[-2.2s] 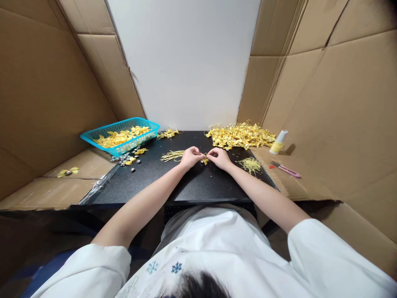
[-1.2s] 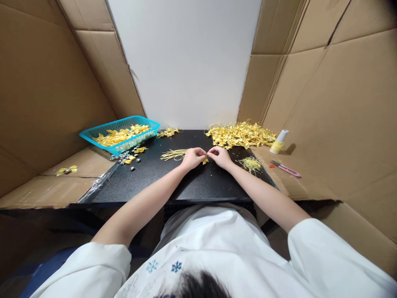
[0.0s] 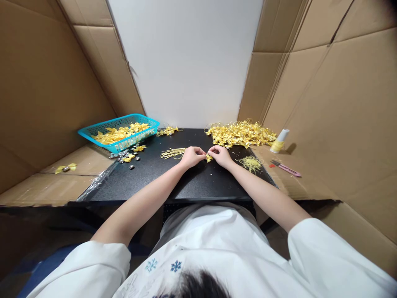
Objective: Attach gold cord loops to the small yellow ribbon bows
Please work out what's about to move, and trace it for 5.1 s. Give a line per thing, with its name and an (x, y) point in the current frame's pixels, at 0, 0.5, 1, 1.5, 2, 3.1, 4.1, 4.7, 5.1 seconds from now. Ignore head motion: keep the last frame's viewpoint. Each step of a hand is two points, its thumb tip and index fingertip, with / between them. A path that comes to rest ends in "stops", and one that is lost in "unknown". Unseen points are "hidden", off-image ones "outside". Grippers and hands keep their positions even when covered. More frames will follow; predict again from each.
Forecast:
right hand: (209, 152)/(209, 154) (208, 153)/(208, 154) (208, 152)/(207, 154) (208, 151)/(207, 152) (208, 151)/(208, 152) (209, 151)/(208, 152) (208, 149)/(207, 150) (212, 144)/(212, 147) (213, 143)/(213, 146)

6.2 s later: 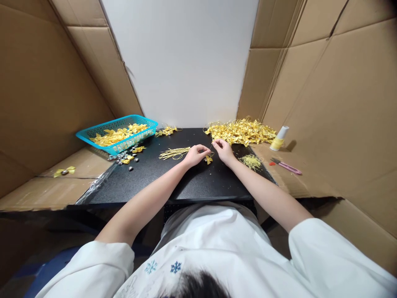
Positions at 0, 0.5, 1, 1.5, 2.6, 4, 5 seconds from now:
small yellow ribbon bow: (208, 160) (209, 160) (209, 159) (209, 161) (203, 152) (206, 156) (206, 156)
right hand: (212, 142)/(212, 145) (219, 137)/(219, 140) (218, 136)/(218, 138) (219, 135)/(219, 138) (211, 146)/(211, 150) (210, 153)/(211, 154) (209, 151)/(210, 153)

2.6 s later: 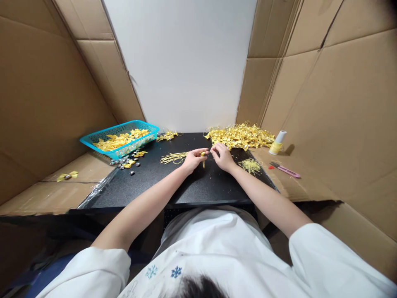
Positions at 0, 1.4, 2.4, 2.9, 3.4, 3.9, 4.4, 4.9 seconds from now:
small yellow ribbon bow: (203, 156) (206, 160) (206, 160) (208, 161) stops
thin gold cord: (208, 153) (209, 159) (208, 159) (209, 165) (210, 163) (213, 166) stops
left hand: (210, 158)/(209, 150) (206, 157)/(207, 159) (206, 157)/(204, 153) (206, 159)/(206, 157) (209, 159)/(207, 160) (209, 159)/(207, 159) (210, 160)/(206, 154) (211, 159)/(203, 154)

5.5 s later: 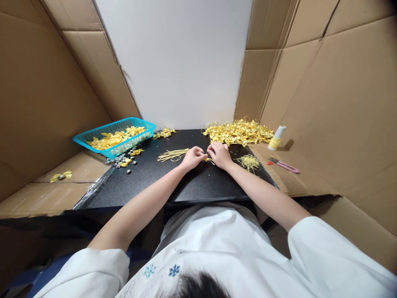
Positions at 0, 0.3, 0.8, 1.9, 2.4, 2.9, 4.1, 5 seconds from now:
left hand: (209, 156)/(202, 153) (209, 156)/(204, 153) (209, 155)/(204, 153) (205, 153)/(206, 156) stops

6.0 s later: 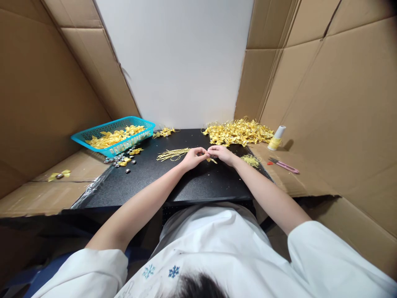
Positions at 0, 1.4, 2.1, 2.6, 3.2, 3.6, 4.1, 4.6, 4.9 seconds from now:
thin gold cord: (213, 161) (213, 159) (211, 157) (210, 162) (208, 159) (208, 159) (207, 154) (205, 154) (203, 155)
left hand: (210, 155)/(207, 158) (209, 154)/(205, 157) (207, 156)/(205, 158) (203, 154)/(206, 153) (203, 155)/(204, 157) (203, 155)/(204, 155) (203, 152)/(203, 155) stops
right hand: (206, 152)/(208, 155) (207, 152)/(205, 153) (210, 145)/(211, 148) (209, 146)/(211, 149) (210, 145)/(211, 148) (210, 145)/(211, 148) (212, 143)/(214, 146) (211, 143)/(213, 146) (209, 146)/(212, 149)

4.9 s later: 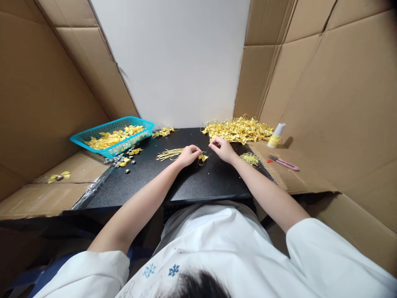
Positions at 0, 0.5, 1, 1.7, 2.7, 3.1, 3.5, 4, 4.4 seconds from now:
right hand: (209, 144)/(211, 148) (211, 144)/(212, 147) (202, 153)/(203, 155) stops

